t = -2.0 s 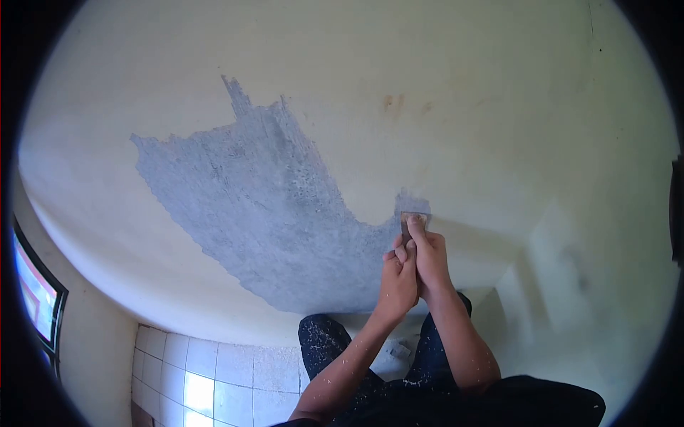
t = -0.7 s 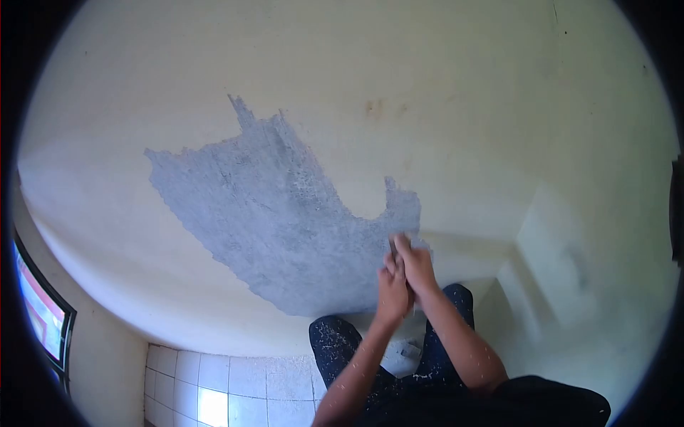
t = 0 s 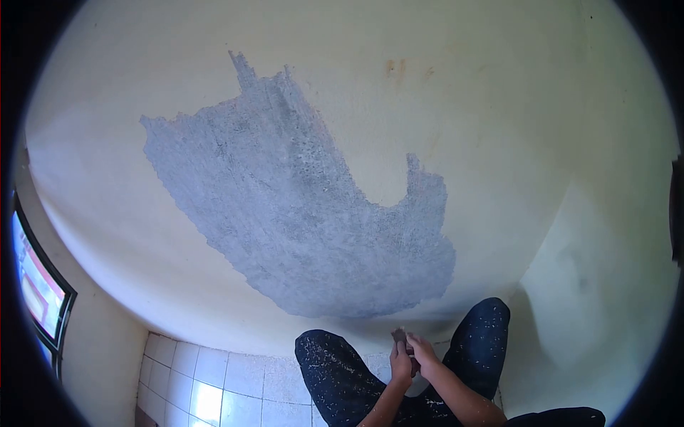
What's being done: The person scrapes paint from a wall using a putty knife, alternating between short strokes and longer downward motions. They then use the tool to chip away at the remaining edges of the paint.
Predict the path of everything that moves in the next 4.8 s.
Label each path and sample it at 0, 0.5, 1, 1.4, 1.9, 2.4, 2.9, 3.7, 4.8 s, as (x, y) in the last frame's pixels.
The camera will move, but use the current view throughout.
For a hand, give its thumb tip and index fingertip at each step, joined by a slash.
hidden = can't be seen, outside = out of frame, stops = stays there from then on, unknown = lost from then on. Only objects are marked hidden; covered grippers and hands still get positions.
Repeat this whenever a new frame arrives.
metal putty knife: (401, 339) (390, 303) (349, 279) (354, 234) (354, 226) (355, 228) (353, 223) (355, 230) (358, 225)
left hand: (400, 339)/(411, 343) (397, 315)/(397, 314) (357, 313)/(337, 286) (358, 265)/(357, 228) (360, 253)/(360, 219) (362, 256)/(364, 222) (354, 249)/(346, 220) (361, 256)/(360, 228) (367, 251)/(363, 223)
right hand: (408, 336)/(404, 335) (399, 303)/(398, 308) (390, 305)/(377, 299) (398, 301)/(387, 301) (395, 303)/(383, 305) (394, 304)/(382, 307) (383, 310)/(372, 313) stops

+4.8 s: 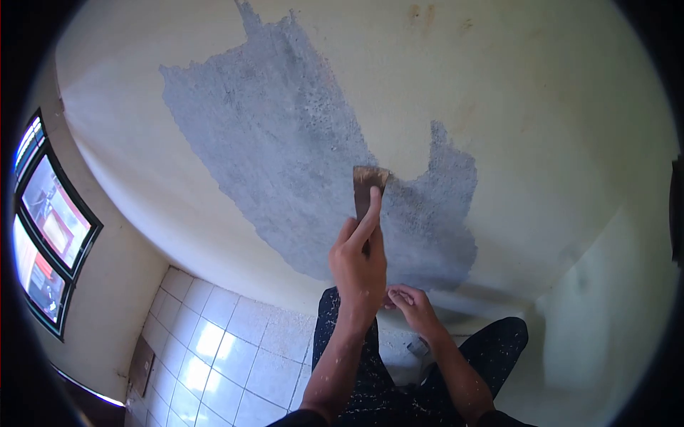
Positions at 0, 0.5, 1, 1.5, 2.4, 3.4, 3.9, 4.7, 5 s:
metal putty knife: (367, 195) (368, 197) (365, 205) (363, 194) (356, 200) (356, 208) (360, 184) (322, 226) (356, 183)
left hand: (371, 227)/(372, 195) (374, 224)/(374, 191) (373, 233)/(374, 199) (367, 227)/(370, 193) (363, 229)/(366, 195) (364, 227)/(370, 196) (361, 216)/(368, 184) (328, 252)/(332, 222) (355, 214)/(366, 180)
right hand: (390, 293)/(380, 292) (386, 293)/(376, 292) (385, 297)/(375, 296) (385, 301)/(374, 301) (389, 283)/(376, 280) (384, 291)/(372, 288) (378, 298)/(366, 295) (374, 303)/(363, 300) (374, 306)/(362, 303)

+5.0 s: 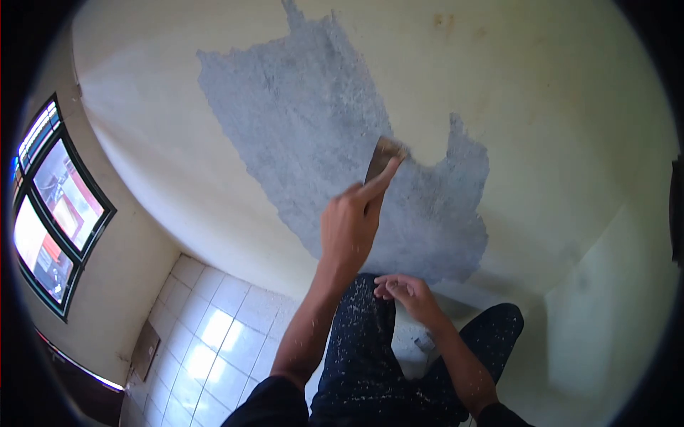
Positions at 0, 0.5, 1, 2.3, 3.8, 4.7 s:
metal putty knife: (383, 164) (411, 131) (319, 196) (399, 151) (441, 275) (420, 317)
left hand: (380, 192)/(391, 162) (407, 165)/(422, 133) (327, 219)/(336, 192) (395, 175)/(409, 148) (434, 295)/(427, 262) (411, 322)/(409, 322)
right hand: (390, 286)/(378, 284) (383, 286)/(372, 286) (388, 289)/(378, 288) (376, 289)/(365, 288) (457, 253)/(421, 254) (396, 286)/(388, 279)

